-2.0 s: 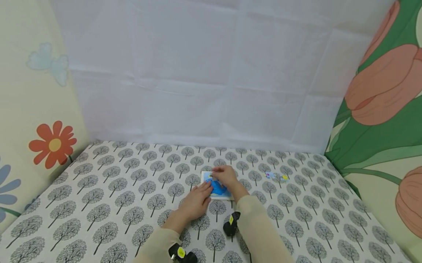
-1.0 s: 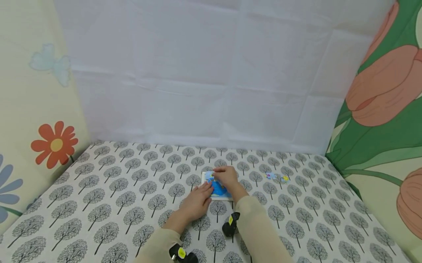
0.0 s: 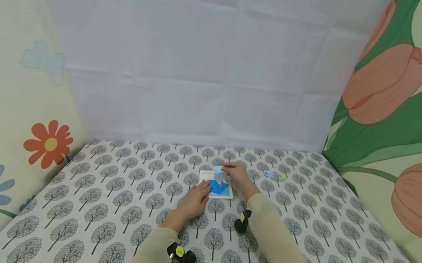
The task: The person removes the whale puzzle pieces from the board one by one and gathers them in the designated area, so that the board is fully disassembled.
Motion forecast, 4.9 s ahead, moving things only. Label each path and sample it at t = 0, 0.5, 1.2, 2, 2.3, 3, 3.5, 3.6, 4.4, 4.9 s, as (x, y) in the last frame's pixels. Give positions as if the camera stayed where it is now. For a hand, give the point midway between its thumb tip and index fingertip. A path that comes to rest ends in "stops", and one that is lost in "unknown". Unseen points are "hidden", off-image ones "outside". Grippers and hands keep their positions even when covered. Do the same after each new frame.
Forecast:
light blue corner puzzle piece: (218, 170) (230, 167) (249, 165) (254, 169) (254, 171) stops
right hand: (209, 165) (221, 161) (237, 160) (243, 165) (244, 166) (243, 167) (243, 167) (243, 167) (243, 166) (239, 163)

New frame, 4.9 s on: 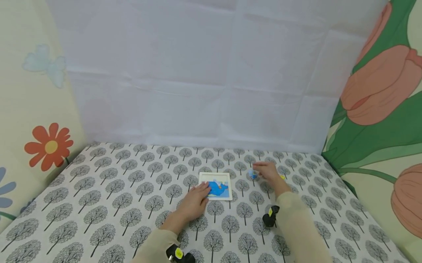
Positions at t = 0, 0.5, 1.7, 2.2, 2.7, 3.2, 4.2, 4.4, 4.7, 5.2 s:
right hand: (239, 165) (226, 168) (214, 179) stops

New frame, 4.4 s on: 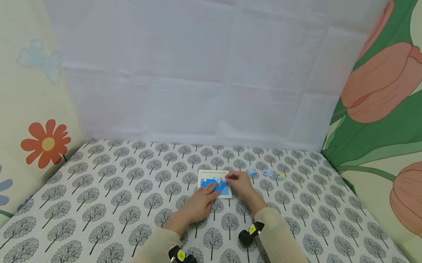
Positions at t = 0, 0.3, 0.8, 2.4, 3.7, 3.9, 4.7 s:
whale tail puzzle piece: (224, 183) (223, 183) (224, 182) (242, 178) (271, 174) (276, 175) (285, 180)
right hand: (212, 178) (212, 178) (213, 178) (231, 171) (259, 168) (263, 168) (273, 173)

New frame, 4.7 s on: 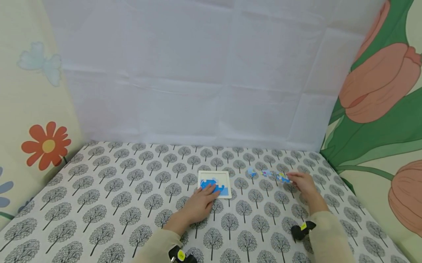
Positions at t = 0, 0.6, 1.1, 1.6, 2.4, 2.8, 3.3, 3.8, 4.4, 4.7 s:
right hand: (273, 173) (274, 176) (274, 179) (273, 180) (273, 180) (274, 178) (274, 176) (272, 172) (256, 166) (244, 163)

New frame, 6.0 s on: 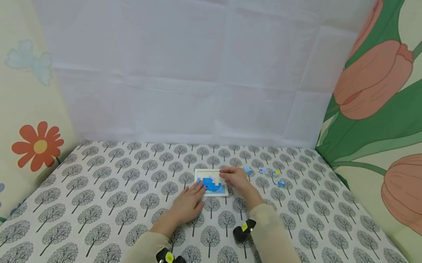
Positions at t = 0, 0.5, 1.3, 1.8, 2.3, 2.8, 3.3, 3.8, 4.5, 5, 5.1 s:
bright blue whale body puzzle piece: (210, 183) (210, 183) (211, 182) (210, 182) (210, 181) (211, 181) (211, 180) (212, 179) (218, 177) (228, 175) (230, 174)
right hand: (206, 172) (203, 175) (201, 177) (200, 178) (200, 176) (200, 177) (201, 176) (201, 174) (208, 172) (217, 171) (220, 170)

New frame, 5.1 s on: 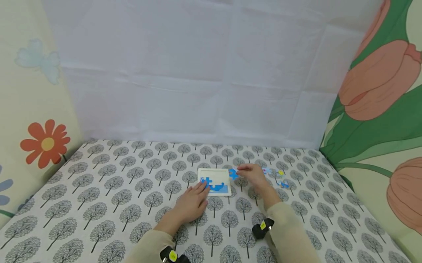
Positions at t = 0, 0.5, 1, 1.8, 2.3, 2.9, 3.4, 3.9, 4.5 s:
bright blue whale body puzzle piece: (233, 174) (247, 174) (254, 174) (267, 175) (270, 177) (272, 182) stops
right hand: (223, 170) (236, 170) (243, 170) (255, 170) (259, 172) (261, 176) stops

